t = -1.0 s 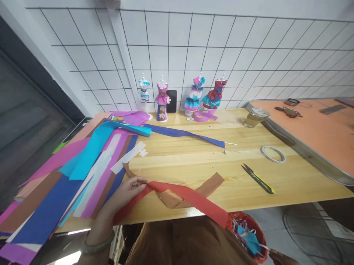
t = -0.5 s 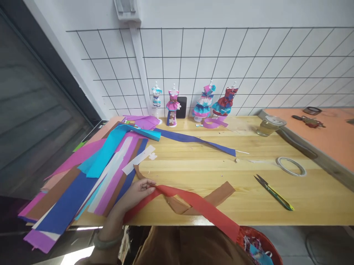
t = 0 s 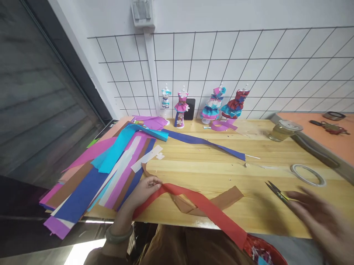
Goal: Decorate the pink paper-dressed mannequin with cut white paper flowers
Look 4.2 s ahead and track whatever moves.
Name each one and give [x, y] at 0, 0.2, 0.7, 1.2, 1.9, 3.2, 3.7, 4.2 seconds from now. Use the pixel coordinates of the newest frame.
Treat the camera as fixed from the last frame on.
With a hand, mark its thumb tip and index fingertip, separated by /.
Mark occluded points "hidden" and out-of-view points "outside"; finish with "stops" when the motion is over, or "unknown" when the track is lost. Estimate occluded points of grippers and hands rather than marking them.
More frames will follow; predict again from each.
red crepe paper strip: [196, 199] [193, 198] [185, 188] [197, 170] [194, 165] [204, 171] [209, 186] [210, 181]
brown crepe paper strip: [186, 206] [186, 206] [198, 184] [208, 167] [230, 166] hidden [215, 171] [214, 170]
left hand: [161, 185]/[162, 185] [158, 185]/[160, 185] [157, 178]/[158, 179] [176, 165]/[176, 160] [179, 167]/[182, 165] [173, 165]/[177, 153] [169, 174]/[176, 163] [171, 173]/[176, 164]
right hand: [292, 216]/[295, 198] [218, 213]/[212, 188] [220, 198]/[218, 202] [237, 172]/[235, 169] [196, 172]/[193, 157] [235, 172]/[231, 171] [258, 195]/[262, 194] unknown

